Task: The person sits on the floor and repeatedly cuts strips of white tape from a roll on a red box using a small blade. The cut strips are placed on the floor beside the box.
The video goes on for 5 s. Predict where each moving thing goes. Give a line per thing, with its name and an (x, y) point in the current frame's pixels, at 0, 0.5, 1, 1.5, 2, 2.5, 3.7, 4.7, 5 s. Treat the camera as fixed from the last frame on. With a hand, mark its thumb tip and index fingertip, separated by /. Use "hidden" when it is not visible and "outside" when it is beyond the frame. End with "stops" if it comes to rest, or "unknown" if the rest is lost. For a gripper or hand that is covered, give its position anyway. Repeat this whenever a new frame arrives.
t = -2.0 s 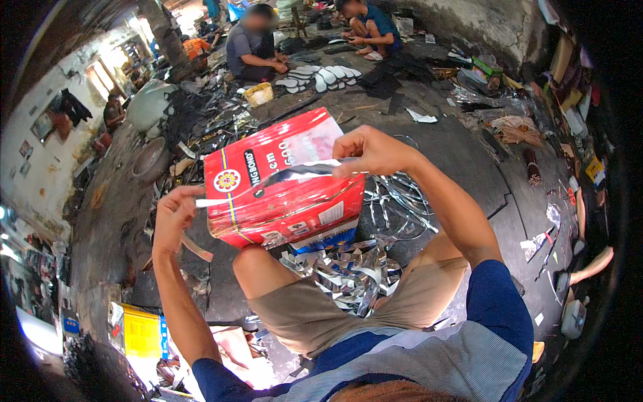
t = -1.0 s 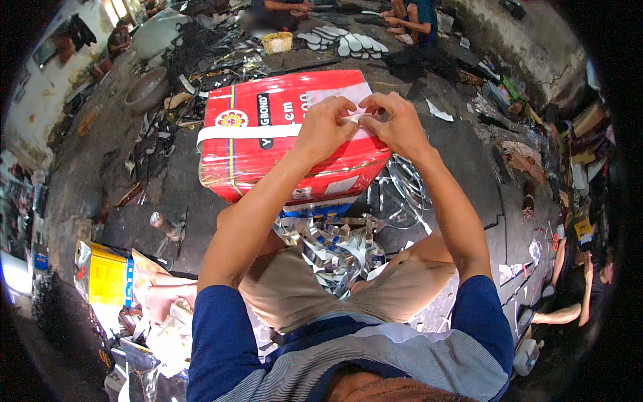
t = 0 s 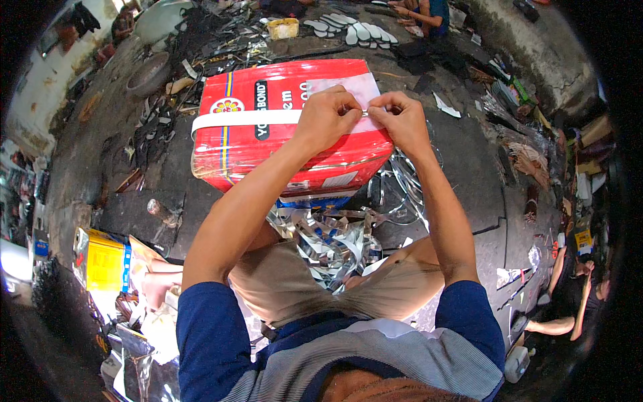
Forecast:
white and silver tape strip: (249, 118) (255, 116) (264, 117) (281, 120) (370, 136) (363, 146) hidden hidden hidden
white and silver tape strip: hidden hidden hidden hidden hidden hidden hidden (396, 200) (371, 203)
left hand: (357, 114)/(355, 110) (361, 109)/(358, 106) (380, 107)/(377, 107) (375, 109)/(375, 107) (374, 110)/(375, 108) (371, 112)/(375, 108) (381, 143)/(391, 120) (354, 269)/(365, 227) (366, 231)/(376, 223)
right hand: (374, 110)/(376, 103) (376, 97)/(380, 110) (396, 101)/(389, 116) (375, 102)/(370, 111) (360, 165)/(357, 168) (364, 187)/(368, 189) (330, 237)/(336, 232) (432, 171)/(431, 182) (408, 134)/(404, 134)

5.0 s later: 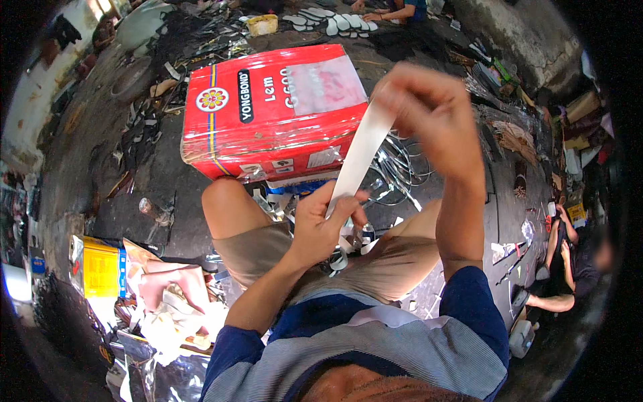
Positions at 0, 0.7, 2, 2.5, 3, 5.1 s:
white and silver tape strip: (354, 169) (449, 113) (234, 101) (233, 97) (236, 97) (349, 118)
left hand: (353, 199)/(362, 193) (365, 245)/(355, 203) (336, 88)/(331, 81) (337, 90)/(334, 81) (336, 85)/(334, 80) (352, 86)/(353, 87)
right hand: (380, 96)/(378, 99) (513, 24)/(503, 23) (348, 84)/(349, 77) (351, 88)/(351, 81) (350, 84)/(352, 79) (348, 170)/(350, 173)

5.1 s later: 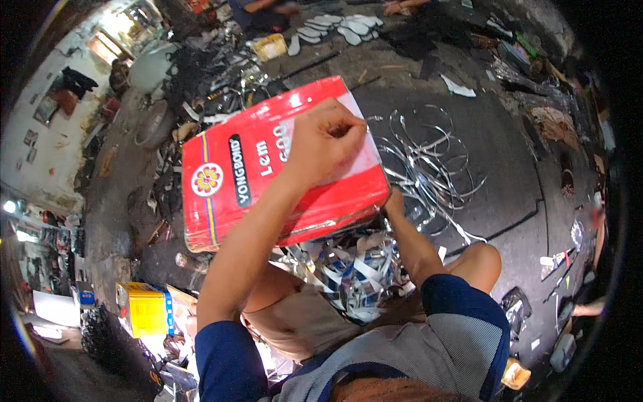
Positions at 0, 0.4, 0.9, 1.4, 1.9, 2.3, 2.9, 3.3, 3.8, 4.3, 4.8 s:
white and silver tape strip: (375, 146) (373, 147) (383, 155) (397, 177) hidden hidden hidden hidden hidden hidden hidden
white and silver tape strip: hidden hidden hidden hidden hidden (358, 288) (385, 300) (372, 268) (409, 328) (287, 271) (238, 181)
left hand: (361, 128)/(363, 128) (356, 130)/(361, 125) (360, 147)/(367, 128) (381, 152)/(384, 118) (391, 256)/(395, 228) (370, 288)/(372, 275) (375, 303)/(374, 290) (375, 297)/(369, 292) (399, 340)/(401, 292) (273, 288)/(269, 275) (178, 185)/(166, 171)
right hand: (386, 194)/(389, 196) (391, 193)/(397, 192) (411, 192)/(415, 191) (393, 215)/(400, 208) (363, 266)/(365, 257) (401, 285)/(417, 273) (398, 300)/(412, 295) (460, 237)/(466, 238) (431, 302)/(437, 299) (348, 248)/(365, 236) (337, 132)/(336, 126)

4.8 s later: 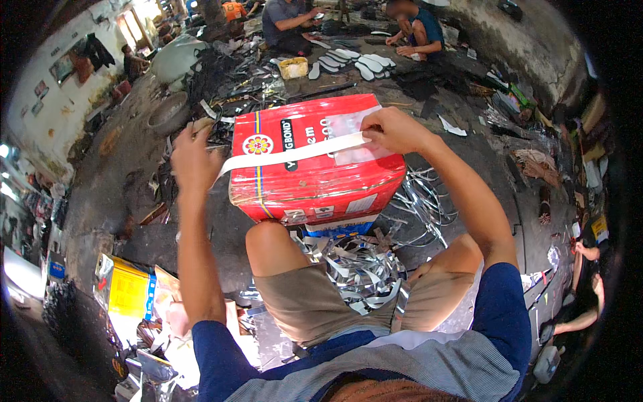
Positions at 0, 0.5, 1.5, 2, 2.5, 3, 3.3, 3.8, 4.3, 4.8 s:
white and silver tape strip: (281, 157) (275, 157) (272, 156) (271, 156) (281, 159) (280, 159) (285, 165) (380, 165) (376, 177) (387, 179)
left hand: (218, 151)/(211, 136) (370, 140)/(365, 132) (368, 140)/(366, 137) (373, 136)/(370, 134) (389, 134)/(386, 134) (387, 134)/(385, 133) (384, 137)/(385, 134) (385, 138)/(386, 137) (382, 139)/(385, 135) (377, 150)/(388, 139)
right hand: (368, 134)/(368, 130) (383, 135)/(383, 129) (381, 136)/(383, 133) (382, 130)/(392, 131) (397, 130)/(392, 136) (384, 112)/(388, 119) (381, 136)/(378, 141) (374, 198)/(374, 200) (381, 213)/(386, 214) (402, 212)/(403, 213)

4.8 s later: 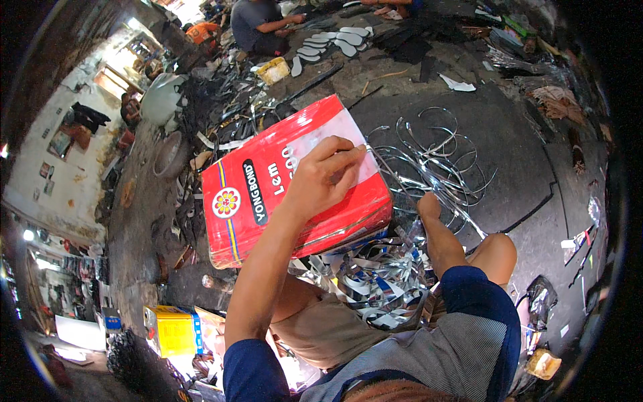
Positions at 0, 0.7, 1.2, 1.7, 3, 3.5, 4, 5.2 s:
white and silver tape strip: (393, 176) (407, 196) hidden hidden hidden hidden hidden hidden
white and silver tape strip: hidden hidden hidden (376, 309) (303, 271) (283, 190) (248, 203) (245, 201)
left hand: (354, 169)/(364, 152) (383, 180)/(380, 131) (397, 237)/(406, 201) (368, 302)/(376, 294) (284, 299)/(287, 287) (265, 184)/(248, 162) (347, 160)/(340, 150) (347, 164)/(342, 157)
right hand: (425, 198)/(426, 198) (415, 222)/(420, 224) (379, 271)/(379, 264) (382, 311)/(381, 295) (363, 192)/(358, 180) (334, 156)/(330, 146) (353, 155)/(352, 146) (357, 163)/(358, 153)

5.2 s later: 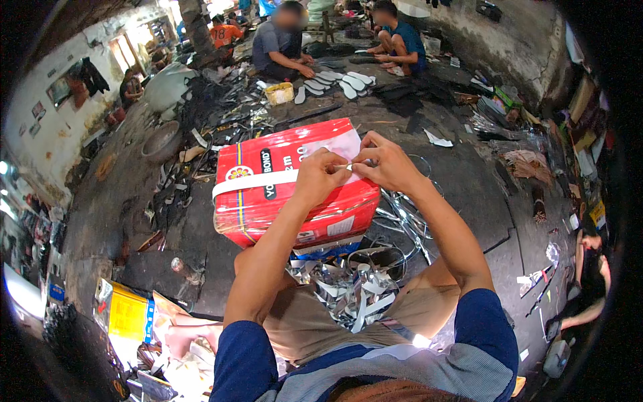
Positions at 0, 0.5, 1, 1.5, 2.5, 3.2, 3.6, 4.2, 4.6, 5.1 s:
white and silver tape strip: (257, 180) (260, 180) (259, 181) (264, 185) (361, 169) (367, 191) (375, 195) (378, 211) (377, 246) hidden
left hand: (347, 171)/(344, 165) (345, 166)/(343, 164) (353, 160)/(349, 158) (363, 157)/(361, 157) (358, 157)/(360, 155) (358, 159)/(360, 156) (356, 165)/(365, 157) (368, 188)/(371, 153) (373, 188)/(375, 148) (398, 236)/(406, 208)
right hand: (358, 169)/(359, 163) (357, 164)/(360, 159) (356, 150)/(370, 159) (376, 145)/(377, 161) (365, 214)/(366, 218) (381, 232)/(386, 231) (393, 233)/(395, 234) (401, 240)/(403, 241) (366, 251)/(367, 251) (352, 282)/(350, 270)

